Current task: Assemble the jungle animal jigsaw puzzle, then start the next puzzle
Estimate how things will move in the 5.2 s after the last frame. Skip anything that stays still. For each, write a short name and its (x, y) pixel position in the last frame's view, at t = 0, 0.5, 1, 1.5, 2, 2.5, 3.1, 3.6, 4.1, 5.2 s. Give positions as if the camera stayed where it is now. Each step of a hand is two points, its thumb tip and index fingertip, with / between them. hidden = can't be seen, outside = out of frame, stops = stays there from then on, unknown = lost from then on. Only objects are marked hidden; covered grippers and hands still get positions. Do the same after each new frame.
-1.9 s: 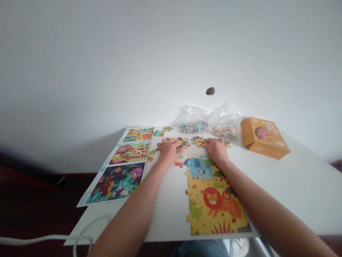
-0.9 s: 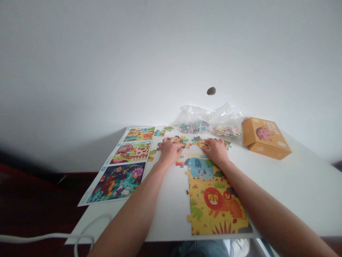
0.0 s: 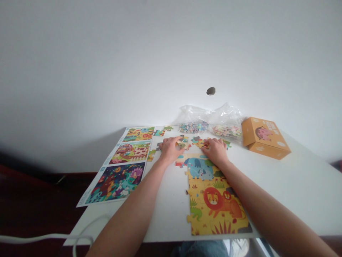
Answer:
yellow puzzle piece with explorer's head: hidden hidden hidden hidden (202, 143) (202, 143) (202, 142) (198, 141) (193, 142) (192, 142)
left hand: (182, 149)/(181, 138) (179, 144)/(175, 133) (178, 145)/(176, 136) (178, 146)/(178, 139) (177, 147)/(179, 141) (178, 148)/(181, 141) (181, 148)/(184, 142) (190, 152)/(187, 135) (188, 144)/(188, 134) (186, 144)/(187, 133)
right hand: (204, 147)/(205, 145) (203, 148)/(205, 145) (204, 147)/(205, 144) (203, 147)/(205, 143) (203, 147)/(206, 143) (204, 148)/(205, 140) (203, 147)/(204, 138) (199, 146)/(200, 139) (197, 148)/(199, 142) (198, 148)/(198, 135)

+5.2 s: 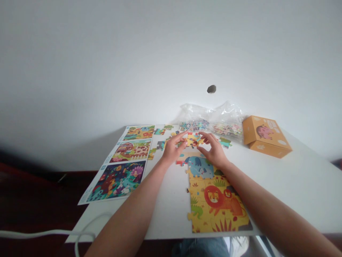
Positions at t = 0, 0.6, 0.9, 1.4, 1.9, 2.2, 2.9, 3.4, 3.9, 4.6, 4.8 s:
yellow puzzle piece with explorer's head: (192, 141) (192, 141) (192, 141) (183, 163) (182, 173) stops
left hand: (187, 142)/(188, 132) (186, 143)/(187, 131) (186, 144)/(187, 133) (178, 138)/(181, 133) (183, 152)/(186, 153) (185, 164)/(184, 162) (179, 160)/(180, 160) (180, 163)/(180, 163) (179, 163)/(179, 164) (181, 163)/(184, 166) (180, 165)/(183, 166)
right hand: (199, 147)/(199, 134) (197, 149)/(198, 135) (197, 149)/(198, 136) (191, 171)/(189, 155) (190, 183)/(187, 164) (190, 184)/(188, 165) (190, 184)/(187, 165) (190, 184)/(187, 165) (190, 183)/(187, 164) (202, 174)/(187, 165) (203, 178)/(186, 173)

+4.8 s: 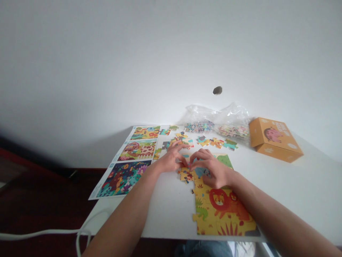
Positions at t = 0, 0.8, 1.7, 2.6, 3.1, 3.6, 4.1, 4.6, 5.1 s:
left hand: (185, 165)/(188, 167) (187, 175)/(187, 169) (188, 181)/(187, 168) (189, 180)/(187, 169) (181, 150)/(181, 146) (181, 145)/(181, 140) (179, 145)/(178, 140) (181, 146)/(181, 139) (177, 147)/(176, 148)
right hand: (208, 179)/(191, 173) (207, 172)/(192, 165) (205, 179)/(192, 179) (204, 170)/(193, 165) (202, 162)/(197, 161) (204, 156)/(201, 157) (209, 150)/(204, 149) (208, 147)/(209, 141) (206, 148)/(209, 141)

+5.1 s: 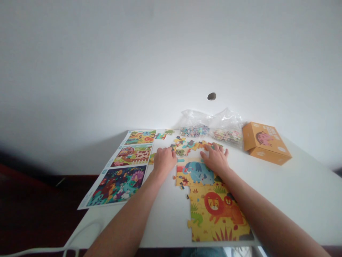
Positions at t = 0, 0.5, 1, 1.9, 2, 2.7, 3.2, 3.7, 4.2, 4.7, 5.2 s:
yellow puzzle piece with explorer's legs: (178, 139) (178, 139) (178, 139) hidden hidden hidden hidden hidden (182, 144) (181, 147) (194, 149)
green foliage puzzle piece: (169, 132) (169, 132) (169, 132) (174, 135) (175, 138) stops
yellow and green puzzle piece: (151, 158) hidden hidden hidden hidden hidden hidden hidden (159, 149) (163, 148) (163, 148)
left hand: (173, 152)/(172, 152) (166, 148)/(161, 149) (176, 148)/(175, 143) (174, 142)/(175, 137) (174, 147)/(174, 138) (178, 152)/(182, 149) (178, 151)/(182, 146) (176, 151)/(183, 144) (177, 151)/(181, 148) (181, 152)/(180, 146) (188, 155)/(192, 143)
right hand: (202, 152)/(205, 145) (199, 153)/(200, 147) (196, 155)/(197, 147) (196, 155)/(197, 150) (196, 155)/(196, 149) (192, 161)/(189, 151) (193, 159)/(192, 152) (199, 155)/(199, 150) (198, 156)/(195, 149) (199, 154)/(200, 145) (195, 157)/(194, 141)

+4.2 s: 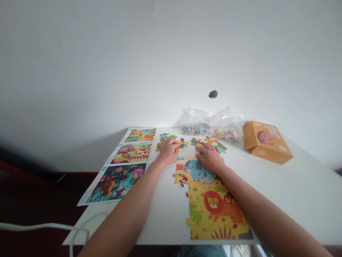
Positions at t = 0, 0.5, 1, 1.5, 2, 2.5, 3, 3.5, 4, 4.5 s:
yellow puzzle piece with explorer's legs: (182, 143) (181, 146) (194, 148) (200, 146) (193, 148) (191, 147) (190, 147) (190, 149) (197, 150) (191, 162)
yellow and green puzzle piece: (159, 146) (168, 143) stops
left hand: (177, 149)/(181, 146) (181, 151)/(180, 145) (188, 153)/(192, 141) (172, 147)/(170, 145) (189, 156)/(190, 140) (187, 152)/(187, 138) (187, 152)/(188, 138) (186, 153)/(189, 141) (186, 156)/(191, 154) (190, 179)/(189, 167)
right hand: (198, 154)/(195, 148) (199, 152)/(200, 144) (195, 156)/(194, 140) (200, 152)/(200, 140) (196, 154)/(195, 141) (197, 153)/(196, 139) (197, 153)/(197, 140) (199, 149)/(198, 145) (204, 147)/(205, 150) (199, 159)/(200, 160)

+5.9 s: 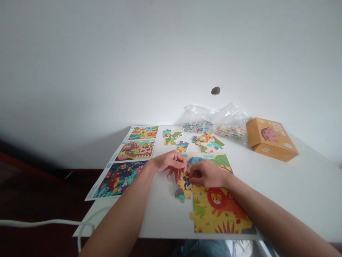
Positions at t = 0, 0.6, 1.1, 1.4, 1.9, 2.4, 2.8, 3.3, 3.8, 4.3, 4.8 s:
left hand: (186, 167)/(183, 173) (184, 166)/(180, 168) (186, 167)/(182, 169) (186, 167)/(182, 169) (186, 168)/(181, 170) (184, 176)/(182, 178) (184, 177)/(183, 179) (184, 178)/(183, 178) (185, 150)/(184, 151) (186, 162)/(189, 155) (186, 161)/(189, 153)
right hand: (192, 181)/(192, 181) (192, 186)/(190, 180) (194, 187)/(189, 181) (194, 187)/(190, 181) (194, 187)/(190, 182) (203, 181)/(191, 183) (203, 181)/(190, 181) (202, 182)/(190, 184) (202, 188)/(188, 192) (204, 184)/(192, 168) (203, 179)/(193, 163)

